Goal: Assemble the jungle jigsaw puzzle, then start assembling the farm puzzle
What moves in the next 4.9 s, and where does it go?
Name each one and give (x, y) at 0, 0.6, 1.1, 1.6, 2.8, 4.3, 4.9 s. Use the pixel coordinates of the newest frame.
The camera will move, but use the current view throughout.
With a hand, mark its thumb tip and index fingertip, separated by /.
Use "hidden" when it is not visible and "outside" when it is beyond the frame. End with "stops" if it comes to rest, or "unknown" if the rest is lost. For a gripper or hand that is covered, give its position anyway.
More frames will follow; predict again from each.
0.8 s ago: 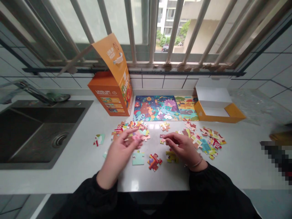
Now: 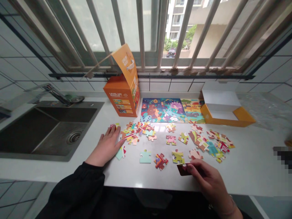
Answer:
brown and pink corner puzzle piece: (183, 170) (182, 169) (182, 169) (180, 171) (180, 171) (176, 171) (179, 170)
left hand: (122, 137)/(119, 127) (109, 146)/(109, 143) (120, 161)/(123, 156) (131, 147)/(130, 135) (144, 139)/(144, 131) (151, 150)/(156, 142) (152, 150)/(157, 143)
right hand: (189, 167)/(187, 169) (187, 167)/(186, 169) (187, 167)/(185, 168) (185, 169)/(182, 169) (184, 168)/(182, 169) (180, 165)/(179, 166) (184, 163)/(182, 164)

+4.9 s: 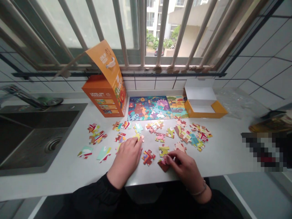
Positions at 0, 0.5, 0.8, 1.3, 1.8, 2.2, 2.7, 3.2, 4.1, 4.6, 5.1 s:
pink pig puzzle piece with green edge: (160, 137) (160, 137) (160, 137) (160, 137) (158, 138) (163, 165) (164, 165) (163, 165) (154, 156) (156, 160) (157, 168)
brown and pink corner puzzle piece: (164, 164) (162, 168) (162, 171) (158, 171) (154, 166) (155, 166) (153, 166) (154, 166) (161, 168) (166, 170) (170, 173)
red barn puzzle piece: (148, 158) (145, 154) stops
left hand: (139, 149)/(144, 141) (148, 171)/(152, 163) (156, 183)/(163, 174) (155, 177)/(160, 174) (153, 176)/(159, 171) (153, 176)/(158, 172) (147, 174)/(150, 174) (151, 176)/(154, 178) (156, 186)/(161, 181) (155, 176)/(160, 168) (156, 179)/(161, 174)
right hand: (169, 157)/(168, 158) (168, 164)/(168, 164) (168, 173)/(165, 173) (168, 144)/(167, 142) (161, 142)/(159, 139) (166, 171)/(161, 169) (173, 168)/(173, 165) (168, 169)/(166, 163) (158, 161)/(157, 161) (172, 179)/(168, 171) (178, 179)/(172, 177)

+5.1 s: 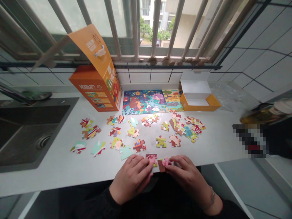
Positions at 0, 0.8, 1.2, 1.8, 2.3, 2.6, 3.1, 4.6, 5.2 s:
pink pig puzzle piece with green edge: (152, 160) (151, 159) (151, 159) (152, 160) (153, 159) (153, 158) (153, 156) (151, 144) (155, 148)
brown and pink corner puzzle piece: (163, 164) (163, 162) (162, 162) (160, 160) (160, 159) (163, 160) (164, 157) (161, 144) (165, 148)
left hand: (149, 170)/(155, 165) (145, 164)/(149, 160) (148, 167)/(152, 163) (149, 169)/(154, 163) (153, 173)/(158, 159) (157, 175)/(160, 161) (162, 176)/(162, 157) (161, 168)/(158, 151) (163, 173)/(161, 157)
right hand: (171, 170)/(166, 167) (174, 171)/(165, 170) (167, 171)/(164, 167) (167, 165)/(159, 163) (167, 164)/(159, 162) (164, 149)/(160, 142) (163, 143)/(161, 141) (177, 127)/(181, 126) (186, 120)/(189, 117)

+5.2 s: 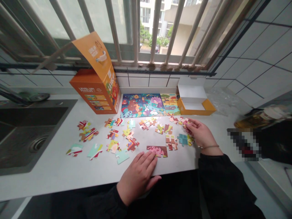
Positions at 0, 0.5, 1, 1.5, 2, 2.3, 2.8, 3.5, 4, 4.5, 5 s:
cow face puzzle piece: (185, 123) (156, 159) (154, 164) (141, 165) (142, 165) (142, 165) (142, 165) (142, 165) (140, 167) stops
cow-spotted puzzle piece: (173, 119) (173, 119) (173, 119) (173, 119) (173, 119) (173, 119) (173, 118) (169, 131) (147, 167) stops
brown and cream fence puzzle piece: (170, 139) (170, 139) (170, 139) (170, 137) (172, 138) (157, 137) stops
left hand: (160, 177)/(158, 160) (152, 167)/(150, 153) (152, 172)/(149, 159) (139, 173)/(137, 161) (139, 172)/(138, 160) (140, 172)/(138, 161) (140, 172)/(138, 161) (139, 171)/(138, 160) (137, 174)/(138, 163) (138, 175)/(142, 168) (138, 173)/(145, 170)
right hand: (183, 124)/(186, 121) (160, 157)/(163, 157) (170, 151)/(169, 151) (170, 139)/(169, 137) (173, 138)/(174, 135) (158, 138)/(159, 136) (177, 122)/(176, 120) (173, 137)/(170, 133) (158, 173)/(152, 172) (159, 172)/(154, 173) (161, 171)/(151, 170)

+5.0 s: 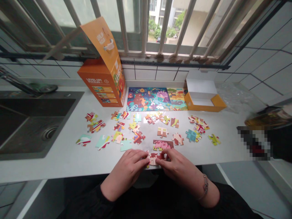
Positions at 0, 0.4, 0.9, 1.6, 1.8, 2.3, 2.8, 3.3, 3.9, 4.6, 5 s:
cow face puzzle piece: (147, 159) hidden hidden hidden hidden hidden hidden hidden (148, 160) (141, 158) (141, 158)
cow-spotted puzzle piece with yellow edge: hidden (195, 119) (195, 118) (168, 157) (168, 158) (168, 158) (166, 156) stops
pale pink and yellow cow puzzle piece: hidden hidden hidden hidden hidden (202, 124) (205, 124) (213, 127) (152, 172) (145, 174) (145, 174)
left hand: (144, 164)/(151, 162) (153, 171)/(157, 162) (152, 167)/(158, 162) (150, 167)/(156, 162) (150, 167)/(156, 162) (149, 166)/(155, 162) (149, 166)/(156, 162) (148, 166)/(155, 161) (140, 166)/(144, 157) (140, 180)/(143, 175) (141, 178)/(146, 173)
right hand: (166, 163)/(157, 162) (167, 160)/(159, 157) (192, 121)/(192, 118) (167, 166)/(164, 161) (168, 165)/(164, 161) (167, 164)/(162, 158) (207, 127)/(205, 123) (217, 132)/(218, 127) (158, 177)/(154, 178) (152, 180)/(149, 181) (151, 180)/(147, 181)

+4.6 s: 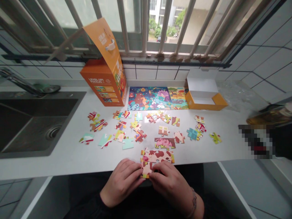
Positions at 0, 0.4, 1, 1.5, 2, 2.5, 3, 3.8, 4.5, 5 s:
cow face puzzle piece: (146, 156) (146, 156) (146, 156) (146, 156) (146, 156) (146, 156) (146, 156) (142, 151) (144, 151) (144, 150)
pale pink and yellow cow puzzle piece: (147, 170) (147, 170) (144, 169) (144, 169) (144, 169) (150, 170) (153, 165) (154, 165) (166, 164) (166, 163)
left hand: (142, 176)/(144, 172) (143, 175)/(147, 170) (142, 176)/(142, 174) (142, 176)/(142, 173) (142, 178)/(138, 175) (140, 174)/(144, 170) (149, 176)/(156, 171) (150, 170)/(149, 161) (151, 170)/(149, 161) (163, 171)/(167, 160)
right hand: (153, 177)/(150, 178) (152, 177)/(149, 178) (151, 177)/(148, 176) (151, 177)/(147, 174) (152, 177)/(147, 173) (162, 177)/(153, 173) (163, 174)/(159, 169) (166, 176)/(158, 173) (178, 173)/(169, 170) (175, 171)/(168, 168)

